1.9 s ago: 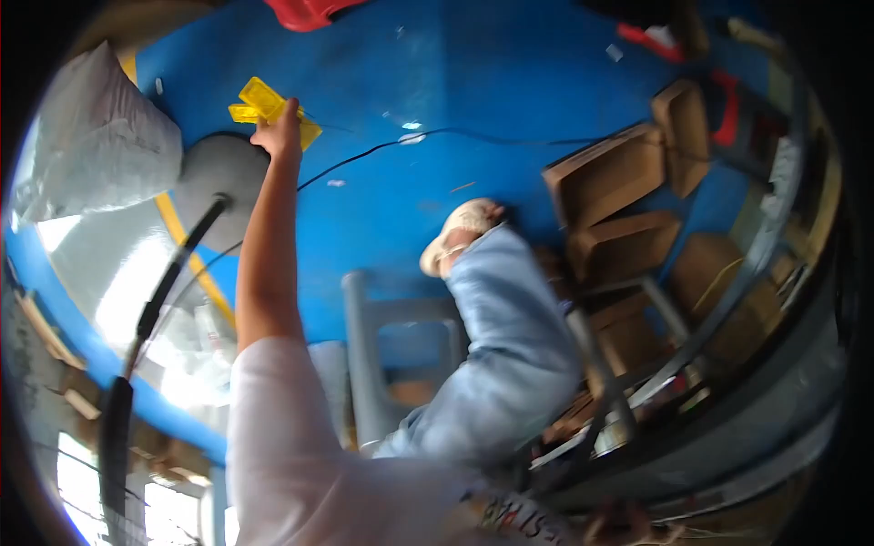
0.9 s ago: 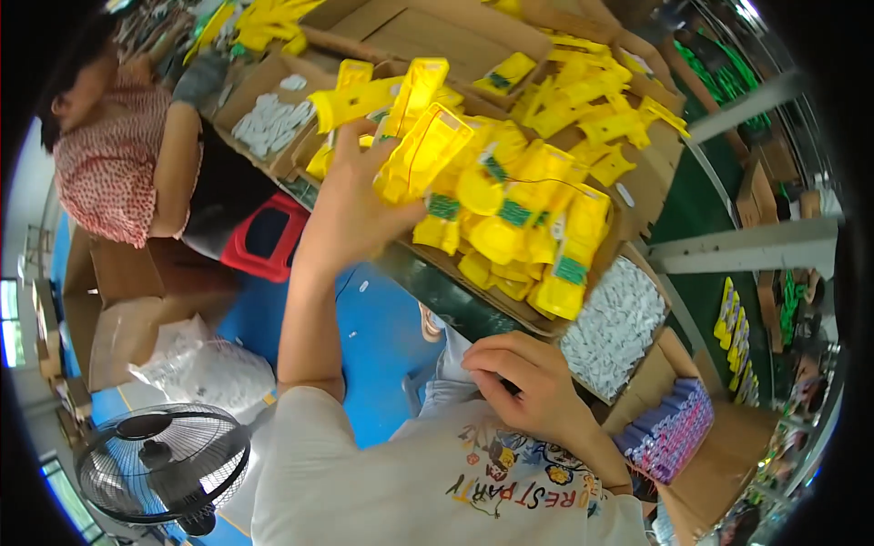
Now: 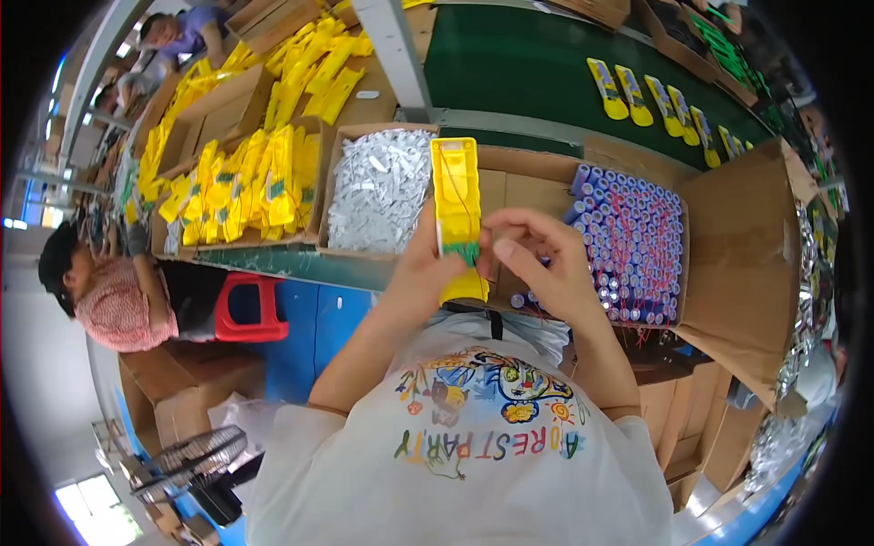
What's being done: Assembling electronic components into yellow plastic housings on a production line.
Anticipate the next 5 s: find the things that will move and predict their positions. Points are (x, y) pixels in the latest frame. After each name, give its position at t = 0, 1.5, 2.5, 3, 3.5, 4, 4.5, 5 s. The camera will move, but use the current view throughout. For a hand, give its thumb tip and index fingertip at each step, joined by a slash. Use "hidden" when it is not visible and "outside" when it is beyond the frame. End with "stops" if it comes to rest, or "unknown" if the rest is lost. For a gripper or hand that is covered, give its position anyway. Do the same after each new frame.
yellow housing with circuit board: (459, 216) (426, 261) (347, 230) (388, 235) (614, 109) (561, 83) stops
yellow housing with circuit board: hidden hidden hidden hidden hidden (353, 174) (409, 218) (396, 221)
purple cylindrical battery: hidden (425, 227) (317, 210) (376, 214) (615, 97) (554, 73) stops
small white plastic piece: hidden hidden (391, 203) (385, 181) hidden hidden hidden hidden
left hand: (466, 264)/(469, 202) (430, 283)/(445, 240) (349, 214)/(347, 193) (396, 230)/(400, 200) (295, 186)/(276, 172) (380, 187)/(400, 164) (426, 239)/(436, 205) (417, 242)/(418, 213)
right hand: (494, 256)/(488, 232) (450, 292)/(411, 272) (404, 208)/(414, 199) (403, 175)/(414, 174) (613, 67)/(609, 62) (458, 223)/(423, 220) (439, 237)/(448, 221) (532, 267)/(536, 255)

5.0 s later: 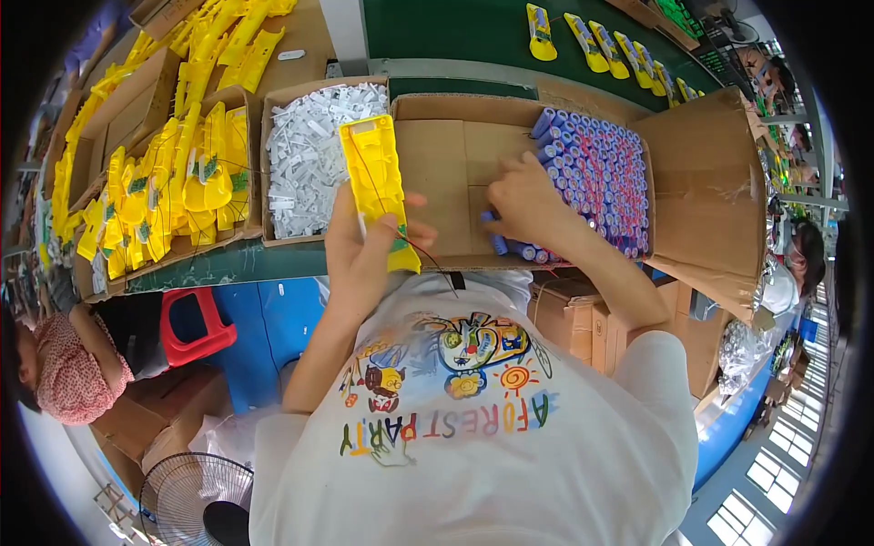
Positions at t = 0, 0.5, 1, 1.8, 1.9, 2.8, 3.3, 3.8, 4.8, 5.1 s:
yellow housing with circuit board: (380, 194) (393, 222) (300, 225) (331, 210) (332, 204) (495, 26) (514, 24) stops
yellow housing with circuit board: hidden hidden hidden hidden hidden (114, 171) (359, 166) (353, 162) (429, 214) (406, 208)
purple cylindrical battery: (493, 229) (396, 192) (292, 200) (334, 182) (336, 179) (446, 65) (514, 15) stops
left hand: (389, 213)/(383, 179) (407, 236)/(406, 195) (321, 228)/(320, 202) (349, 201)/(348, 183) (352, 200)/(345, 180) (130, 182)/(121, 173) (377, 200)/(350, 145) (385, 218)/(347, 152) (434, 233)/(434, 190) (414, 228)/(412, 182)
right hand: (500, 218)/(502, 205) (436, 242)/(404, 223) (365, 132)/(349, 128) (341, 130)/(349, 118) (349, 136)/(359, 130) outside (379, 233)/(348, 142) (401, 184)/(406, 168) (512, 169)/(512, 155) (490, 178)/(505, 162)

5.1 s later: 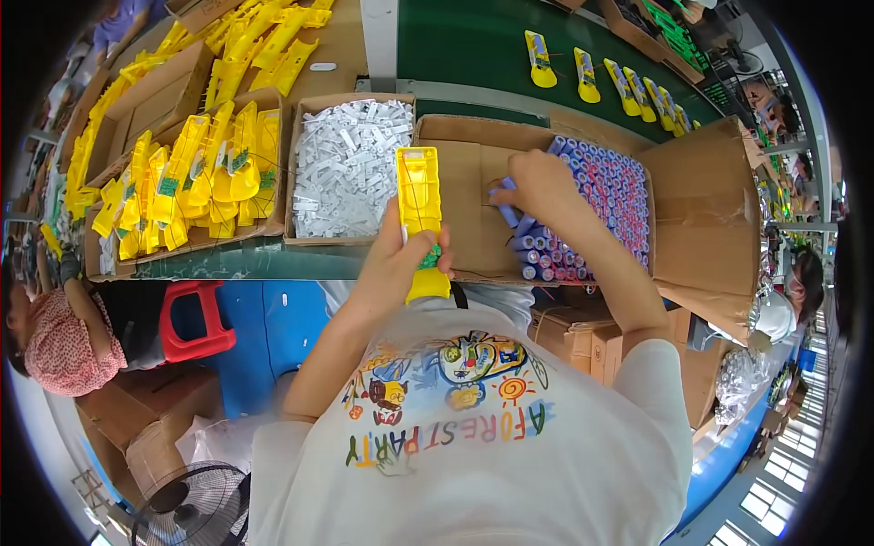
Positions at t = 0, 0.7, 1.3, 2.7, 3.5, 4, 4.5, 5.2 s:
yellow housing with circuit board: (422, 221) (412, 217) (353, 214) (518, 54) stops
yellow housing with circuit board: hidden hidden hidden (354, 155) (401, 192) (432, 211) (310, 214) (363, 205)
purple cylindrical battery: (504, 199) (411, 189) (346, 192) (516, 44) stops
purple cylindrical battery: hidden hidden hidden hidden hidden (432, 183) (291, 193) (352, 183)
left hand: (431, 237)/(432, 194) (419, 235)/(415, 189) (354, 209)/(352, 193) (389, 179)/(352, 139) (415, 207)/(413, 179) (435, 226)/(437, 191) (312, 220)/(308, 196) (356, 199)/(361, 192)
right hand: (502, 199)/(517, 185) (440, 249)/(407, 209) (356, 146)/(361, 140) (393, 160)/(387, 149) (453, 204)/(465, 197) (461, 220)/(431, 198) (374, 147)/(369, 146) (370, 151)/(381, 154)

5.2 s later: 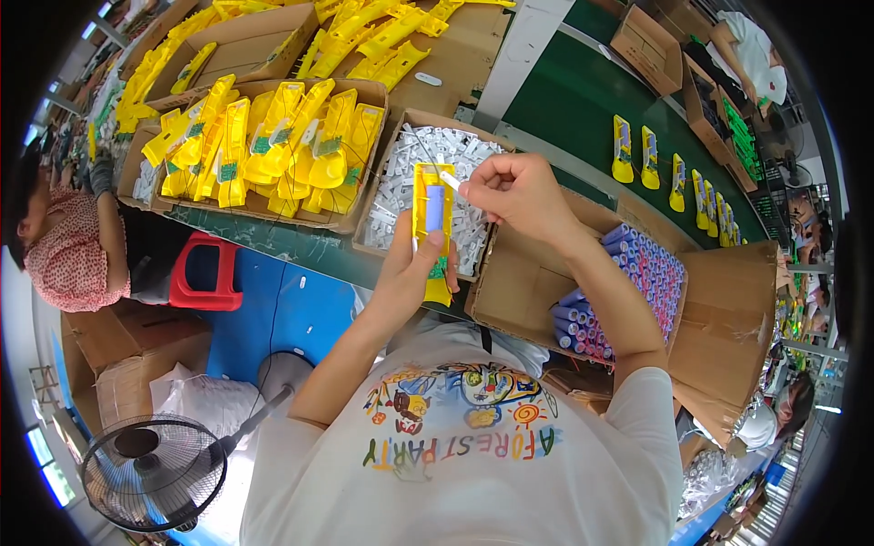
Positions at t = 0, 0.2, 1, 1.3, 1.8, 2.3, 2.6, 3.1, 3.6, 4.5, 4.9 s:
yellow housing with circuit board: (434, 232) (443, 235) (613, 135) stops
yellow housing with circuit board: hidden hidden (258, 93) (399, 180) (480, 217) (508, 264) (492, 262) (387, 245) (436, 248) (588, 129) (606, 131)
purple cylindrical battery: (434, 209) (448, 214) (618, 129) stops
purple cylindrical battery: hidden hidden hidden hidden hidden (590, 228) (509, 232) (382, 224) (438, 229) (593, 117) (607, 121)
left hand: (439, 229)/(441, 221) (451, 240)/(449, 224) (261, 122)/(252, 95) (415, 186)/(407, 141) (478, 239)/(479, 202) (505, 284)/(517, 243) (500, 279)/(505, 232) (396, 265)/(390, 215) (447, 248)/(442, 219) (330, 159)/(312, 126) (339, 125)/(323, 98)
right hand: (464, 187)/(472, 192) (463, 176)/(469, 180) (542, 114)/(534, 111) (471, 251)/(438, 239) (493, 268)/(500, 268) (592, 253)/(598, 238) (521, 295)/(498, 270) (449, 200)/(435, 187) (456, 195)/(464, 169) (599, 85)/(596, 83) (515, 174)/(505, 156)

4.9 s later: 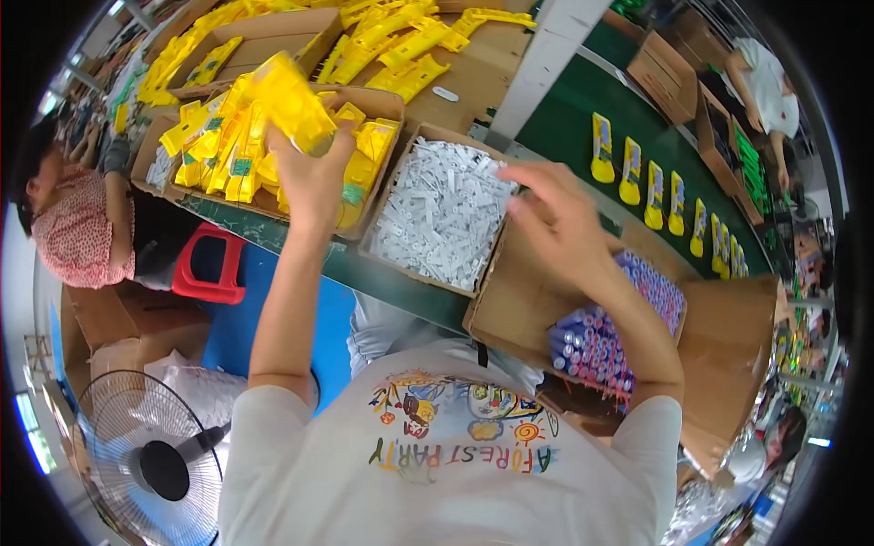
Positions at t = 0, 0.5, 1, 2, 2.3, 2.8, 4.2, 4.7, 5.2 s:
yellow housing with circuit board: (294, 106) (469, 247) (494, 267) (466, 274) (388, 232) (446, 261) (614, 160) stops
yellow housing with circuit board: hidden hidden hidden hidden hidden hidden (395, 170) (475, 228) (508, 274)
purple cylindrical battery: hidden hidden hidden (474, 248) (381, 205) (450, 239) (617, 150) stops
left hand: (352, 135)/(338, 108) (478, 255)/(487, 228) (493, 267)/(506, 238) (474, 296)/(479, 250) (400, 243)/(390, 202) (444, 259)/(451, 236) (429, 186)/(418, 154) (477, 244)/(485, 223) (510, 298)/(518, 279)
right hand: (520, 197)/(512, 179) (498, 255)/(499, 251) (513, 280)/(524, 275) (490, 295)/(479, 259) (464, 201)/(459, 195) (479, 193)/(472, 181) (510, 188)/(490, 165) (493, 278)/(501, 278) (591, 271)/(583, 256)

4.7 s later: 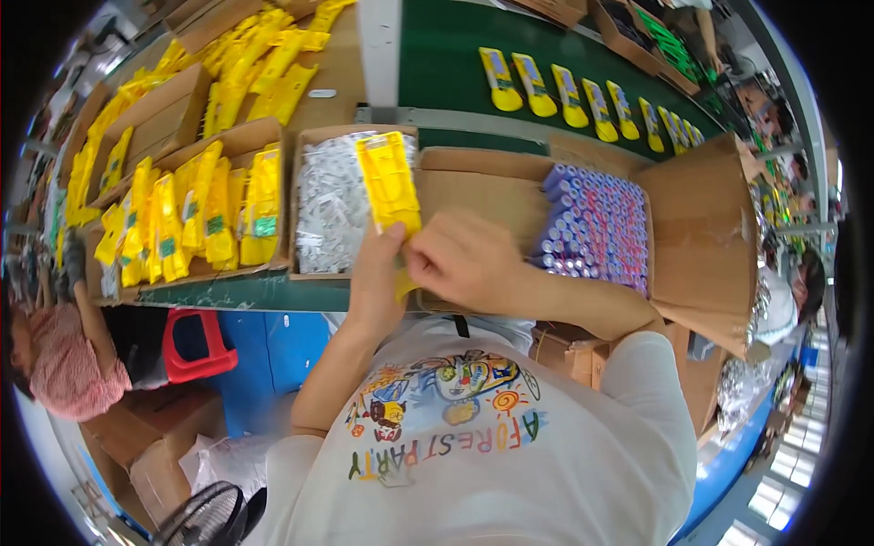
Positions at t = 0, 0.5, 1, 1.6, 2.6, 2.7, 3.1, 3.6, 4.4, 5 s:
yellow housing with circuit board: (392, 205) (445, 235) (451, 257) (454, 252) (374, 262) (382, 256) (399, 258) (500, 80) stops
yellow housing with circuit board: hidden hidden hidden hidden hidden hidden hidden (204, 196) (359, 215) (380, 227)
purple cylindrical battery: hidden hidden hidden (465, 225) (366, 246) (375, 240) (393, 240) (498, 69) stops
left hand: (392, 220)/(397, 197) (448, 259)/(450, 236) (455, 288)/(462, 256) (458, 271)/(464, 244) (352, 274)/(360, 249) (361, 274)/(364, 244) (379, 270)/(380, 242) (261, 221)/(232, 199) (385, 248)/(363, 199) (392, 243)/(387, 206)
right hand: (416, 247)/(423, 243) (511, 198)/(501, 187) (489, 215)/(481, 207) (491, 277)/(468, 261) (380, 202)/(376, 190) (380, 206)/(377, 194) (374, 194)/(367, 181) (493, 39)/(489, 37) (383, 226)/(389, 216) (476, 214)/(482, 200)

